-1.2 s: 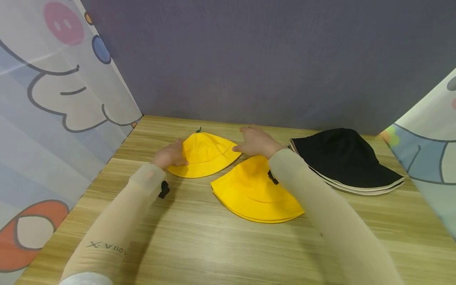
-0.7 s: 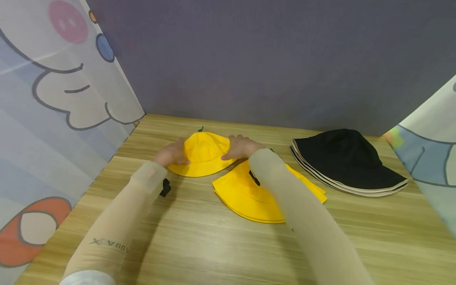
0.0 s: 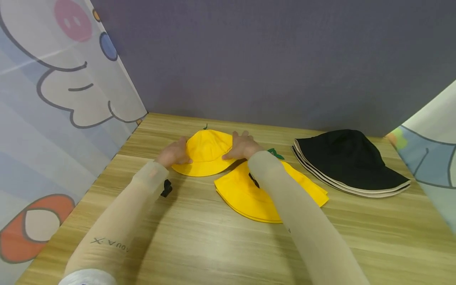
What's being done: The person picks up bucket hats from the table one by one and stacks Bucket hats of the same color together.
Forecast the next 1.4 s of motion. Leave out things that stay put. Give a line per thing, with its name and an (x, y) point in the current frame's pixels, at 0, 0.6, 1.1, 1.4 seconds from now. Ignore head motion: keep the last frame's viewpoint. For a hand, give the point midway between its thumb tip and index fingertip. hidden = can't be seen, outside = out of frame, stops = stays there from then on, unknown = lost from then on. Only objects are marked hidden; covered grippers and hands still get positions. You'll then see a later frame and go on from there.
small yellow bucket hat: (207, 152) (207, 152) (212, 145) (220, 144)
left hand: (185, 151) (186, 150) (189, 142) (196, 140)
right hand: (227, 145) (226, 145) (235, 139) (242, 138)

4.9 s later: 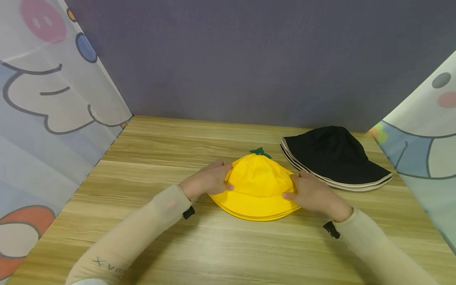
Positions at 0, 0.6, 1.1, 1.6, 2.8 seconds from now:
small yellow bucket hat: (257, 184) (255, 183) (256, 182) (246, 175) (227, 157)
stack of yellow bucket hats: (259, 219) (257, 217) (258, 216) (247, 206) (227, 184)
left hand: (233, 178) (233, 178) (251, 196) (238, 187) (217, 168)
right hand: (289, 189) (277, 191) (274, 190) (263, 181) (238, 162)

